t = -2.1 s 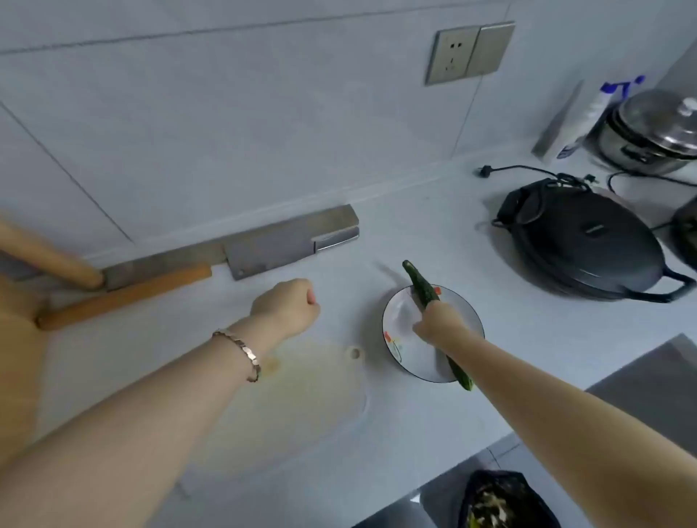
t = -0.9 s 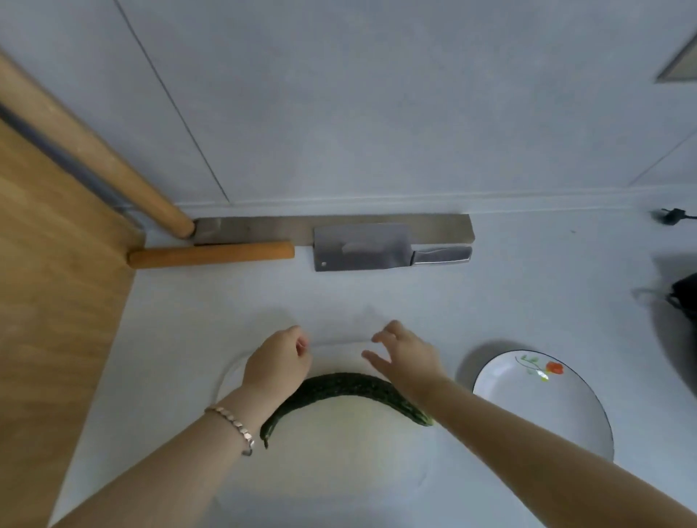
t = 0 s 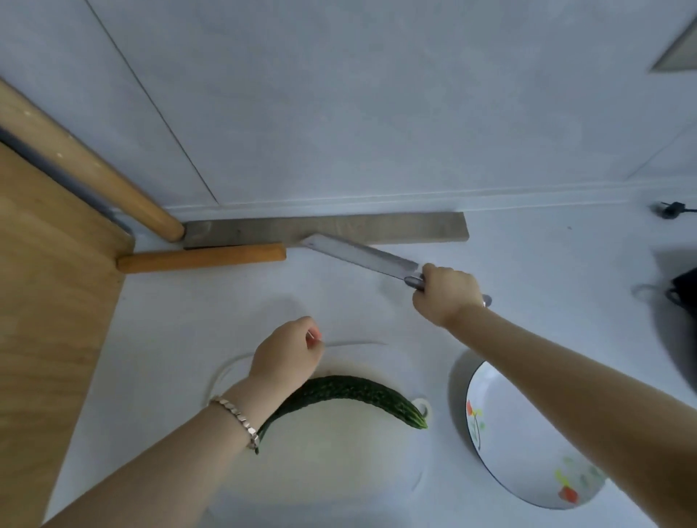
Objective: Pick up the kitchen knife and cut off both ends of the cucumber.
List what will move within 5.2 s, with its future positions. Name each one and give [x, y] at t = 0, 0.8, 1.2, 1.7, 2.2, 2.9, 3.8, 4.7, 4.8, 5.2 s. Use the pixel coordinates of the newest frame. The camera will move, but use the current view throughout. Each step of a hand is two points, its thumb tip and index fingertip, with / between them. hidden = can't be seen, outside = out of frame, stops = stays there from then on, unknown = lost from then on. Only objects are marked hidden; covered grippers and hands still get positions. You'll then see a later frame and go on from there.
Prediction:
long dark green cucumber: [340, 388] [291, 440] [289, 442] [285, 441] [303, 496] [305, 503] [305, 503] [305, 503] [305, 503] [299, 499]
steel cleaver: [379, 262] [390, 393] [366, 396] [361, 385] [393, 381] [408, 368] [354, 373] [365, 381] [373, 380] [403, 404]
short striped cucumber tip: hidden hidden hidden hidden [359, 395] hidden hidden [261, 379] stops
left hand: [317, 335]/[318, 332] [308, 430]/[308, 397] [304, 431]/[304, 400] [308, 429]/[300, 403] [293, 470]/[249, 476] [333, 375]/[329, 365] [314, 368]/[311, 375] [242, 386]/[227, 404] [263, 391]/[242, 412] [348, 484]/[330, 466]
right hand: [425, 286]/[428, 284] [417, 411]/[434, 470] [394, 421]/[409, 477] [382, 413]/[396, 464] [420, 411]/[438, 457] [434, 399]/[453, 452] [385, 391]/[389, 451] [394, 394]/[410, 448] [402, 397]/[423, 451] [438, 434]/[463, 480]

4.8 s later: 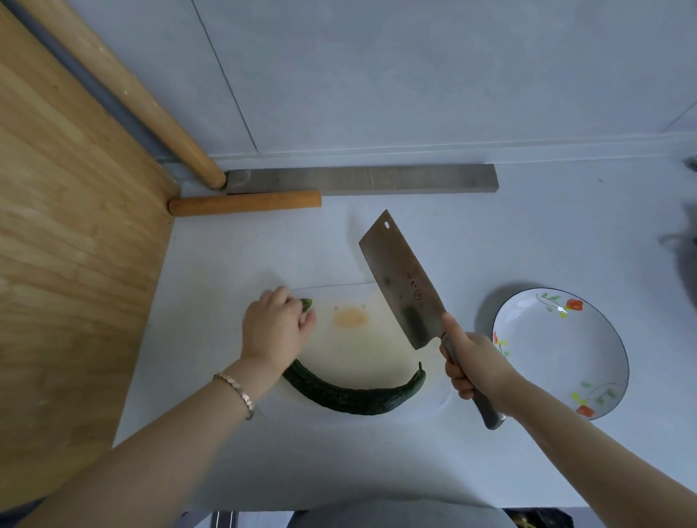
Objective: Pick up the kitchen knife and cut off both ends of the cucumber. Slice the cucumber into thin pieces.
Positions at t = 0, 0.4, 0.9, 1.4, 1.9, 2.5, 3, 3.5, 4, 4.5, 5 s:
long dark green cucumber: [348, 400] [347, 394] [344, 379] [344, 381] [337, 398] [337, 398] [332, 376] [345, 392] [346, 378] [350, 387] [353, 382]
steel cleaver: [413, 298] [439, 320] [404, 345] [395, 347] [462, 301] [436, 314] [452, 327] [456, 333] [444, 324] [415, 335] [415, 342]
tapered cucumber stem end: hidden hidden hidden [407, 331] [411, 331] [309, 316] [301, 321] stops
left hand: [310, 311]/[293, 327] [385, 393]/[367, 380] [384, 361]/[372, 353] [385, 363]/[372, 357] [408, 340]/[398, 323] [333, 354]/[324, 335] [352, 364]/[343, 339] [372, 360]/[363, 333] [382, 367]/[375, 331] [384, 387]/[387, 363] [385, 387]/[391, 363]
right hand: [439, 313]/[458, 356] [471, 346]/[493, 383] [438, 369]/[474, 404] [424, 374]/[455, 407] [488, 327]/[499, 365] [463, 339]/[469, 377] [467, 372]/[487, 391] [478, 352]/[483, 393] [469, 342]/[479, 388] [446, 354]/[469, 391] [443, 360]/[465, 399]

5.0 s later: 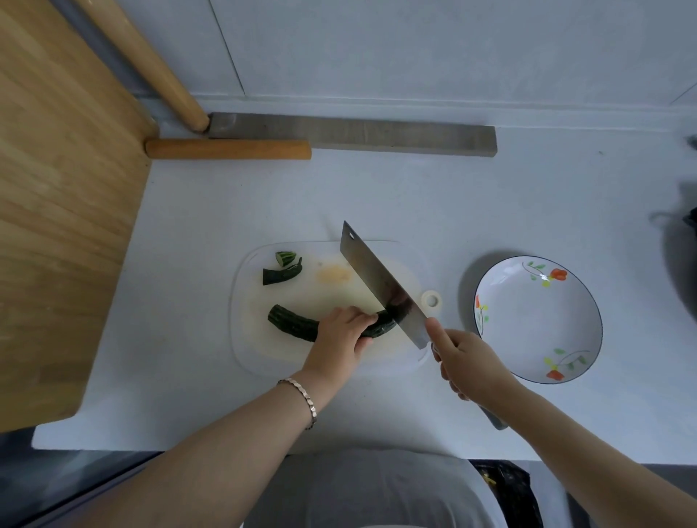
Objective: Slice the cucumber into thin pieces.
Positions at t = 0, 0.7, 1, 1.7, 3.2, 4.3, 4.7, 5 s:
long dark green cucumber: [330, 331] [328, 333] [329, 334] [329, 334] [328, 334] [321, 333] [316, 319] [316, 320]
steel cleaver: [396, 299] [390, 296] [400, 299] [391, 304] [378, 299] [384, 302] [387, 298] [382, 303]
left hand: [364, 344]/[371, 321] [367, 334]/[372, 313] [367, 334]/[370, 313] [368, 333]/[370, 313] [369, 334]/[369, 318] [363, 333]/[365, 316] [356, 322]/[354, 304] [354, 324]/[354, 307]
right hand: [423, 318]/[441, 356] [412, 321]/[429, 355] [428, 321]/[446, 357] [419, 329]/[443, 363] [404, 324]/[428, 353] [409, 322]/[423, 355] [414, 319]/[433, 354] [411, 324]/[433, 358]

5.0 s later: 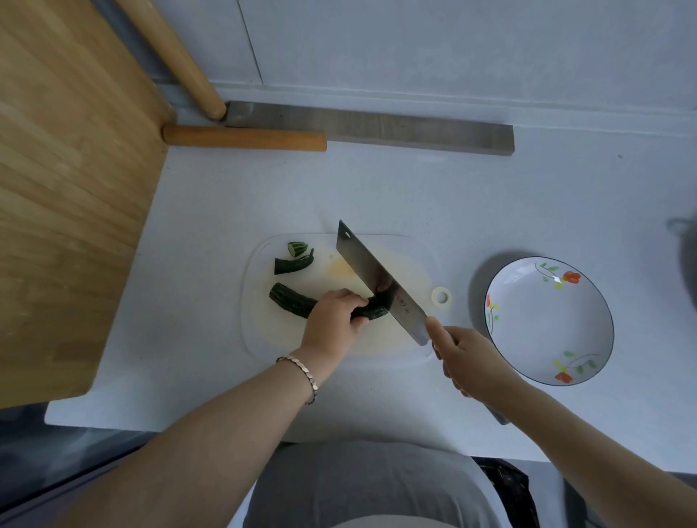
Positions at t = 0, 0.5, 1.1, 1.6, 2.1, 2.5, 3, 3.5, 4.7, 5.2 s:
long dark green cucumber: [327, 311] [325, 313] [337, 319] [337, 319] [333, 317] [329, 316] [325, 313] [296, 329] [337, 312] [336, 312]
steel cleaver: [394, 297] [388, 298] [391, 292] [395, 305] [390, 310] [381, 305] [399, 301] [396, 306] [396, 290] [394, 296]
bunch of thin cucumber slices: hidden hidden [404, 289] [419, 281] [420, 276] [412, 278] stops
left hand: [364, 317]/[365, 301] [366, 315]/[365, 303] [411, 308]/[400, 247] [424, 293]/[415, 246] [433, 289]/[434, 241] [377, 241]/[383, 208] [353, 326]/[348, 307] [314, 354]/[316, 335] [375, 320]/[375, 306] [376, 318]/[376, 308]
right hand: [422, 319]/[443, 354] [412, 325]/[432, 356] [412, 314]/[439, 307] [417, 322]/[445, 315] [416, 323]/[442, 322] [414, 323]/[436, 309] [431, 315]/[449, 352] [426, 318]/[446, 354] [425, 307]/[449, 345] [418, 309]/[445, 345]

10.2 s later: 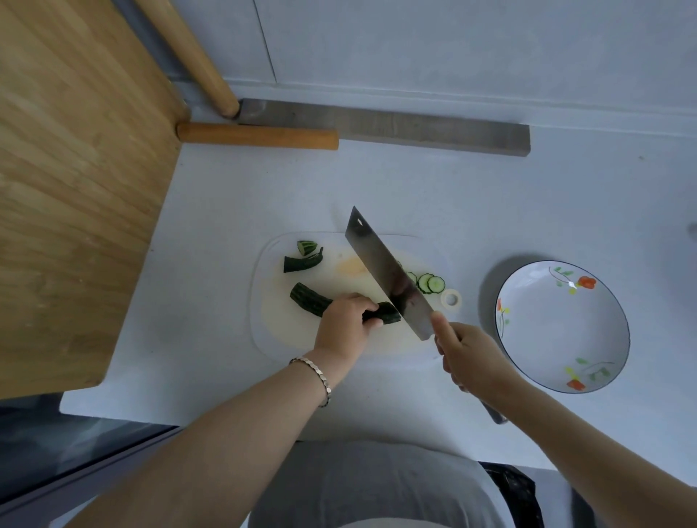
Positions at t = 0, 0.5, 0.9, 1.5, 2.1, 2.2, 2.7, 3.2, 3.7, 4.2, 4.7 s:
steel cleaver: [401, 290] [400, 297] [388, 284] [399, 296] [403, 289] [407, 288] [400, 298] [394, 293] [396, 292] [386, 294] [396, 291]
right hand: [429, 313]/[444, 350] [426, 319]/[446, 356] [410, 312]/[429, 344] [427, 317]/[443, 353] [425, 311]/[433, 346] [429, 310]/[441, 346] [426, 320]/[442, 358] [416, 317]/[429, 353] [419, 317]/[434, 354] [408, 320]/[425, 356] [423, 314]/[436, 352]

